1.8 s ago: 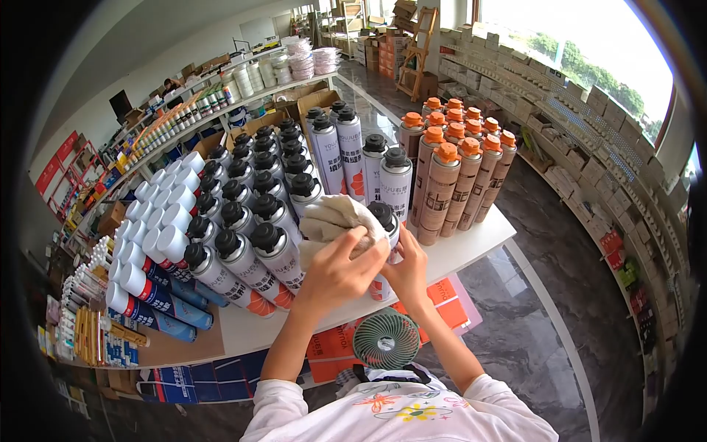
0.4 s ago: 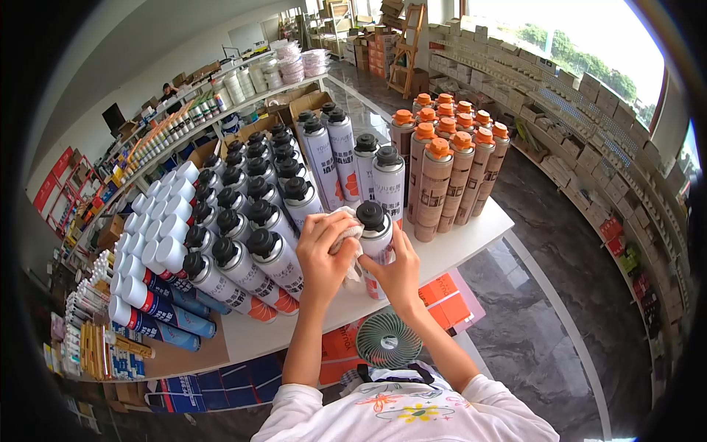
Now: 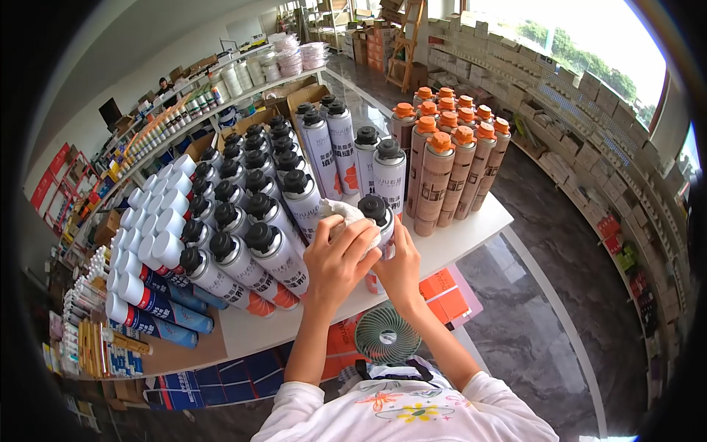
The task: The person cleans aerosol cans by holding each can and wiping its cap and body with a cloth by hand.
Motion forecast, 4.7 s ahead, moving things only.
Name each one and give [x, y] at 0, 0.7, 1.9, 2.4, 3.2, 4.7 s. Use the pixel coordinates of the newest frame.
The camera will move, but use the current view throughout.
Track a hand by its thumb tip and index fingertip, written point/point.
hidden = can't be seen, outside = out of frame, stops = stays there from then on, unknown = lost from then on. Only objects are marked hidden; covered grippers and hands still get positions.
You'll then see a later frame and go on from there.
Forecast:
off-white cleaning cloth: [340, 218] [340, 265] [349, 248] [344, 245] [335, 244] [330, 274]
white aerosol can with black cap: [377, 243] [373, 247] [373, 251] [370, 245] [373, 253] [366, 256]
left hand: [365, 242]/[372, 229] [315, 246]/[316, 227] [353, 245]/[351, 230] [349, 232]/[345, 218] [350, 248]/[347, 232] [329, 257]/[328, 242]
right hand: [360, 252]/[393, 217] [366, 254]/[387, 206] [365, 261]/[376, 208] [355, 250]/[374, 208] [360, 261]/[381, 222] [375, 256]/[379, 203]

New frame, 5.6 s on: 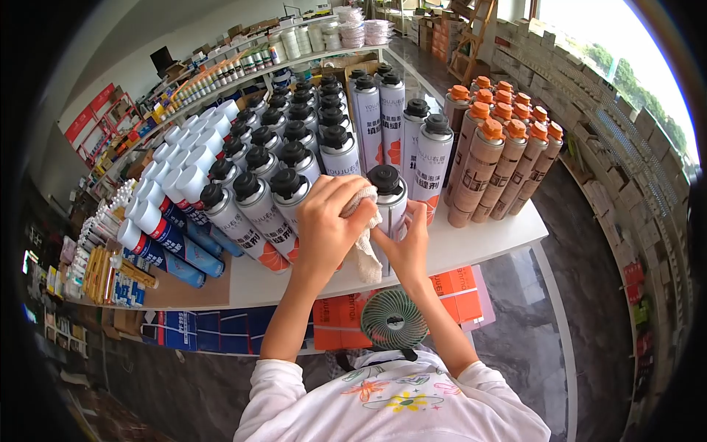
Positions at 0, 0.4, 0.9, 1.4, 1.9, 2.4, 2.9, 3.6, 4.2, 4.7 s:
off-white cleaning cloth: [363, 227] [350, 192] [353, 219] [351, 196] [351, 243] [348, 231] [361, 222] [354, 203] [352, 236] [342, 255]
left hand: [367, 200]/[365, 184] [371, 221]/[379, 205] [357, 202]/[354, 183] [366, 215]/[374, 200] [355, 225]/[358, 213] [348, 223]/[351, 207] [366, 220]/[368, 205] [375, 219]/[377, 202] [355, 233]/[355, 214] [342, 250]/[344, 233]
right hand: [372, 228]/[399, 204] [367, 230]/[402, 208] [365, 225]/[398, 204] [365, 226]/[398, 206] [363, 225]/[399, 204] [385, 231]/[396, 186] [372, 229]/[405, 203] [372, 232]/[407, 207] [376, 230]/[413, 205] [385, 173]/[383, 154]

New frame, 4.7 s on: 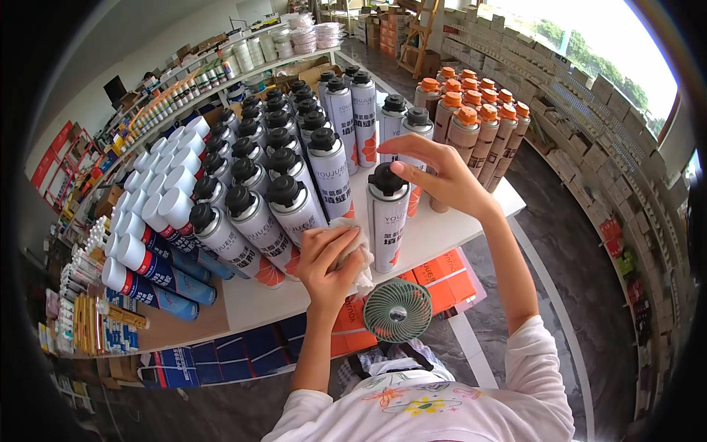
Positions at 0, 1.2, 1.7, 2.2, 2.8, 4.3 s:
off-white cleaning cloth: [353, 254] [374, 217] [368, 234] [378, 224] [380, 229] [372, 217]
white aerosol can with black cap: [388, 220] [386, 224] [388, 224] [394, 212] [393, 207] [384, 211]
left hand: [352, 249]/[353, 232] [386, 238]/[387, 225] [378, 249]/[378, 234] [392, 238]/[392, 229] [389, 235]/[385, 224] [390, 229]/[384, 221]
right hand: [392, 166]/[384, 148] [374, 169]/[374, 163] [376, 171]/[374, 164] [379, 177]/[392, 169] [376, 170]/[398, 157] [377, 188]/[383, 153]

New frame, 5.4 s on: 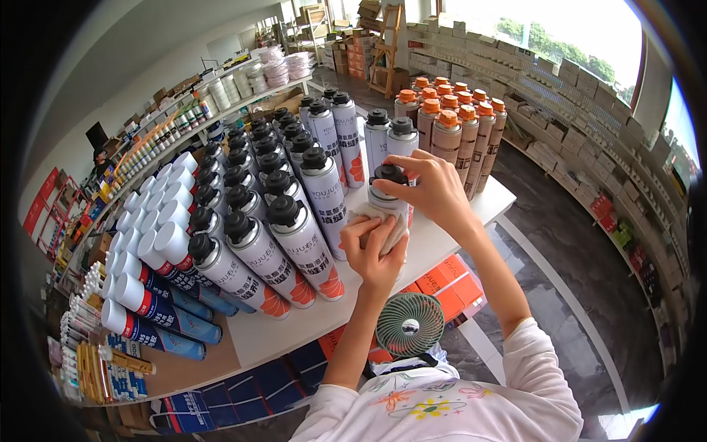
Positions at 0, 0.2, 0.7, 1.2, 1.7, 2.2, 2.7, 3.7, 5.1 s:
off-white cleaning cloth: [379, 227] [376, 245] [384, 240] [384, 253] [375, 224] [376, 250] [383, 263] [385, 250] [377, 255]
left hand: [400, 233]/[393, 222] [411, 252]/[408, 249] [405, 248]/[401, 242] [399, 260]/[394, 252] [397, 231]/[389, 223] [392, 254]/[383, 244] [396, 265]/[388, 257] [406, 255]/[403, 247] [403, 266]/[404, 262]
right hand: [378, 186]/[388, 163] [377, 187]/[386, 163] [379, 182]/[398, 166] [398, 194]/[385, 155] [372, 198]/[378, 162] [384, 190]/[379, 160] [389, 188]/[408, 165] [380, 196]/[390, 166] [391, 201]/[396, 181]

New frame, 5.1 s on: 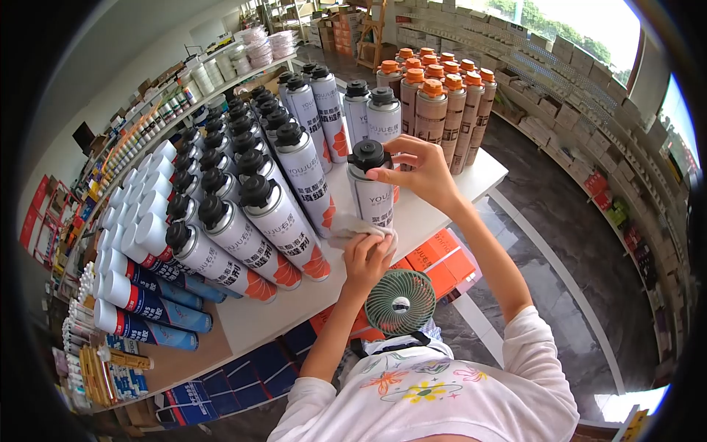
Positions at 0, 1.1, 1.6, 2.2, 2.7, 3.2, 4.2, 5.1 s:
off-white cleaning cloth: [360, 232] [361, 265] [335, 291] [334, 297] [344, 295] [346, 293] [369, 273] [377, 275]
white aerosol can with black cap: [373, 199] [365, 209] [371, 202] [327, 197] [321, 198] [313, 202] [317, 195] [317, 195]
left hand: [388, 243]/[388, 239] [380, 274]/[374, 267] [348, 294]/[335, 294] [342, 297]/[327, 299] [354, 297]/[339, 297] [355, 292]/[339, 291] [378, 271]/[363, 268] [383, 269]/[368, 271]
right hand: [370, 175]/[375, 153] [380, 226]/[398, 177] [373, 252]/[380, 223] [340, 249]/[347, 216] [336, 254]/[342, 220] [328, 257]/[337, 217] [396, 240]/[397, 231] [373, 178]/[395, 155]

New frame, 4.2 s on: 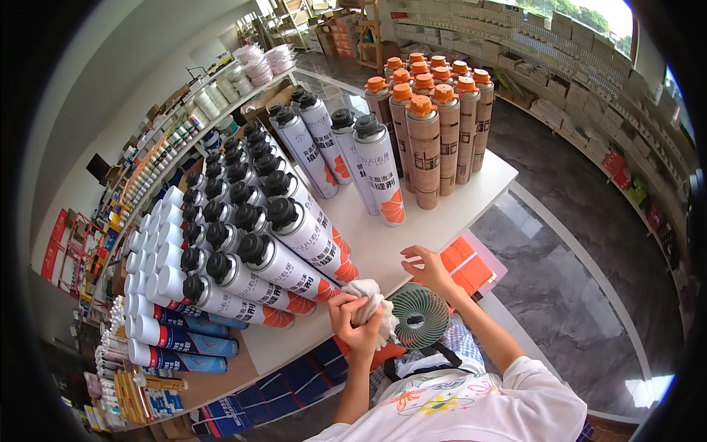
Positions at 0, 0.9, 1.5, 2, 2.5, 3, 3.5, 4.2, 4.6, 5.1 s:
off-white cleaning cloth: [370, 306] [376, 311] [369, 312] [369, 310] [344, 279] [366, 203] [374, 188] [383, 194] [378, 198] [385, 208]
white aerosol can with black cap: [381, 172] [382, 165] [381, 188] [379, 217] [378, 220] [381, 220] [384, 201] [374, 200] [365, 218] [364, 227]
left hand: [380, 303]/[364, 302] [382, 304]/[366, 308] [376, 306]/[361, 310] [376, 303]/[360, 307] [361, 282]/[342, 275] [390, 181]/[395, 163] [374, 160]/[365, 144] [382, 174]/[377, 154] [377, 191]/[376, 157] [380, 170]/[373, 153]
right hand: [401, 265]/[402, 254] [373, 203]/[394, 176] [380, 225]/[387, 198] [388, 256]/[388, 226] [389, 266]/[394, 211] [375, 229]/[386, 165] [379, 224]/[381, 175] [377, 215]/[381, 187] [382, 219]/[387, 176] [377, 216]/[386, 175]

